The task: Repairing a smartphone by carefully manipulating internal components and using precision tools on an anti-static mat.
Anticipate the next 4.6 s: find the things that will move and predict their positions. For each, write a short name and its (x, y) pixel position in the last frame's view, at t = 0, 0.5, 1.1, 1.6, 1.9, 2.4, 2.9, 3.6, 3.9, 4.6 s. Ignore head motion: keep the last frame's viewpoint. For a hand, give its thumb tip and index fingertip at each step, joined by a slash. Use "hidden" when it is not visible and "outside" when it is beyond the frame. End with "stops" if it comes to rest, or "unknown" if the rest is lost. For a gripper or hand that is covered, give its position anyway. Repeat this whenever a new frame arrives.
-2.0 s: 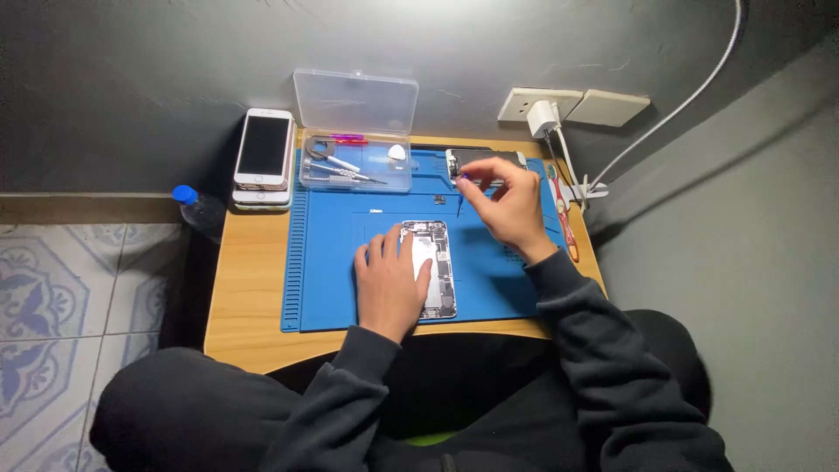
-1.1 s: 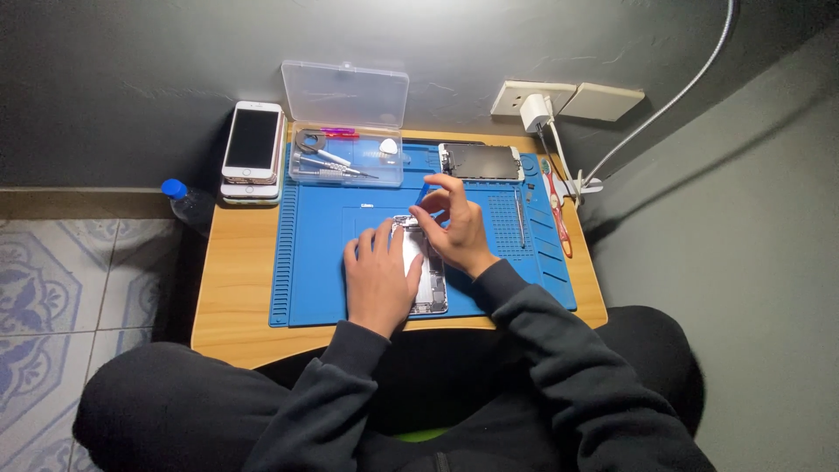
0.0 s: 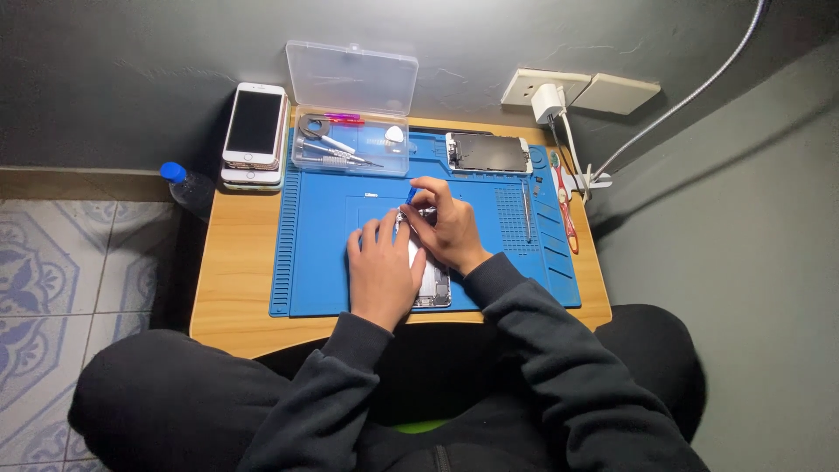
right hand: (406, 207)/(415, 187) (406, 202)/(409, 198) (403, 196)/(404, 189) (410, 194)/(399, 186) (409, 195)/(399, 185) (404, 198)/(398, 182) (404, 198)/(398, 183) (406, 197)/(400, 177) (408, 196)/(403, 174) (416, 195)/(419, 168)

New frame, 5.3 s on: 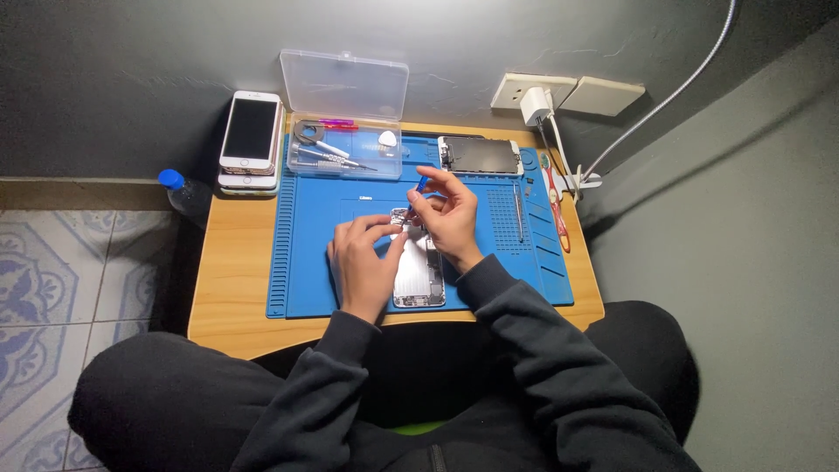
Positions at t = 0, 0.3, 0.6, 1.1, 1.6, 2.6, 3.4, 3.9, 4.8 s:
small blue-handled screwdriver: (418, 191) (421, 188) (422, 165) (349, 136) (338, 136) stops
metal tweezers: (519, 214) (519, 214) (519, 214) (519, 214) (519, 214) (523, 200) (462, 222) (483, 212) (475, 217)
left hand: (403, 238)/(401, 234) (401, 234)/(399, 235) (401, 235)/(402, 236) (408, 241)/(405, 240) (409, 241)/(407, 241) (414, 246)/(413, 245) (426, 238)/(422, 242) stops
right hand: (411, 194)/(420, 167) (413, 192)/(422, 168) (431, 162)/(436, 156) (364, 144)/(360, 129) (356, 145)/(348, 139) (518, 206)/(518, 198) (440, 241)/(442, 232) (459, 213)/(453, 218) (454, 220)/(452, 228)

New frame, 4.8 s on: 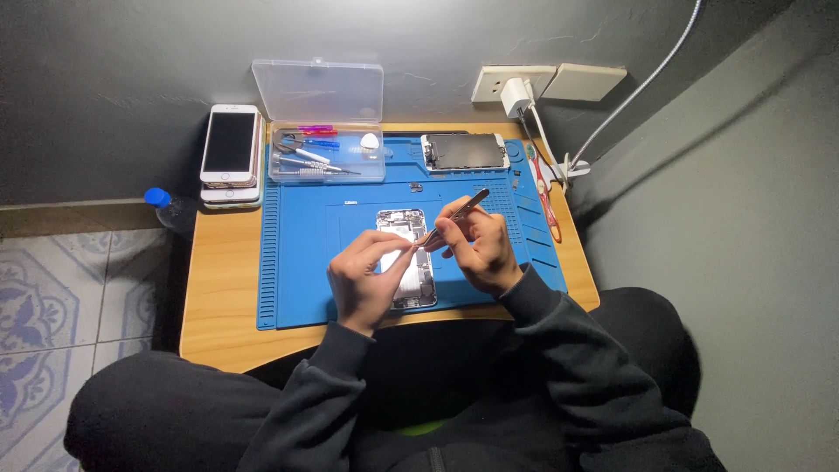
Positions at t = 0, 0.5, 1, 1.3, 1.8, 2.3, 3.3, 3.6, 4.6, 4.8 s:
metal tweezers: (454, 216) (451, 219) (452, 209) (403, 187) (375, 180) (374, 182) (374, 180) (375, 180) (504, 180) (512, 193)
left hand: (413, 245)/(411, 247) (412, 245)/(409, 248) (395, 246)/(390, 244) (392, 249)/(387, 246) (391, 249)/(388, 246) (391, 249)/(388, 247) (391, 250)/(389, 245) (391, 250)/(389, 245) (393, 243)/(387, 224) (393, 244)/(388, 223)
right hand: (437, 220)/(436, 227) (436, 219)/(435, 229) (432, 211)/(431, 218) (382, 188)/(381, 193) (356, 183)/(358, 184) (357, 185)/(360, 186) (356, 183)/(358, 184) (355, 182)/(357, 182) (509, 188)/(504, 184) (514, 196)/(509, 194)

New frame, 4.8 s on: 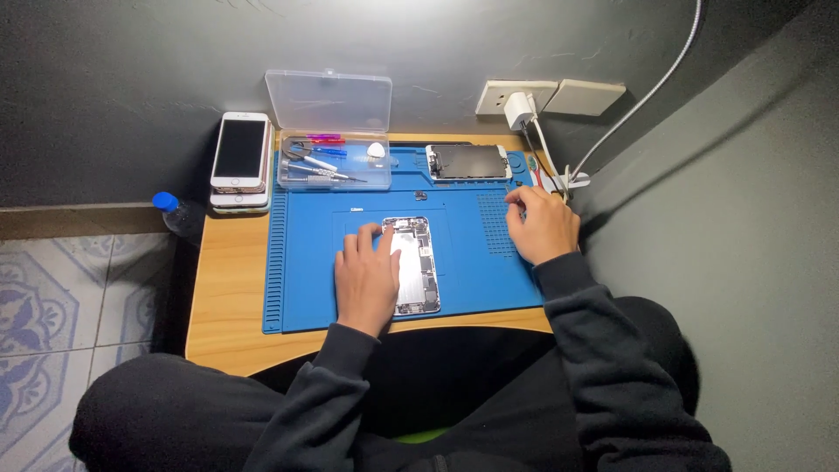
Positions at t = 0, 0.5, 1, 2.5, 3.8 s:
metal tweezers: (513, 203) (507, 206) (505, 206) (522, 225) (522, 225)
clear plastic water bottle: (185, 222) (185, 222) hidden (71, 248) (426, 444)
blue bottle cap: (165, 202) (165, 202) (165, 202) outside (408, 455)
left hand: (396, 251)/(391, 231) (394, 251)/(390, 227) (240, 153)/(261, 167) (49, 242)/(15, 231) (457, 464)/(421, 434)
right hand: (514, 206)/(510, 204) (509, 212)/(506, 199) (505, 217)/(511, 197) (525, 268)/(525, 253) (398, 464)/(399, 410)

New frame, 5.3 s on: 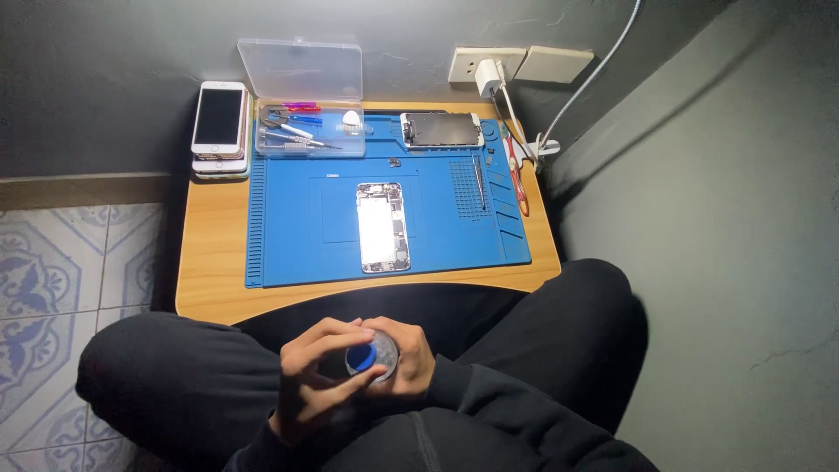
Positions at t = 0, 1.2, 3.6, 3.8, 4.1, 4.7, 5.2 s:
clear plastic water bottle: (374, 357) (370, 361) hidden (485, 261) (454, 300) (379, 331) (394, 322)
blue bottle cap: (361, 355) (318, 346) hidden hidden (279, 310) (351, 324) (378, 306)
left hand: (387, 368)/(372, 335) (347, 324)/(337, 339) (262, 285)/(291, 307) (281, 291)/(291, 302) (302, 299)/(289, 298) (377, 352)/(361, 305) (386, 323)/(399, 314)
right hand: (354, 381)/(357, 333) (339, 389)/(355, 330) unknown

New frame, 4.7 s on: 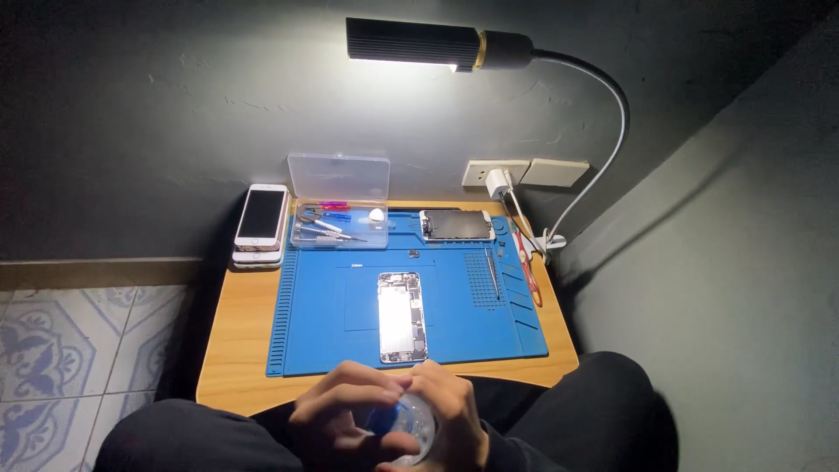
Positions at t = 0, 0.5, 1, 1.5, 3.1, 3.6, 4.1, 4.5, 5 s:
clear plastic water bottle: (408, 426) (418, 417) (427, 412) (425, 415) hidden hidden hidden (91, 380) (184, 275)
blue bottle cap: (383, 418) (406, 399) (403, 402) (407, 406) hidden hidden hidden outside (135, 244)
left hand: (408, 449)/(392, 398) (414, 418)/(427, 408) (392, 434)/(428, 417) (416, 423)/(414, 400) (385, 460)/(363, 460) (471, 465)/(490, 437) outside outside/(32, 284) (144, 213)/(149, 219)
right hand: (371, 460)/(390, 387) (389, 427)/(417, 397) (390, 414)/(408, 385) (383, 434)/(399, 379) unknown

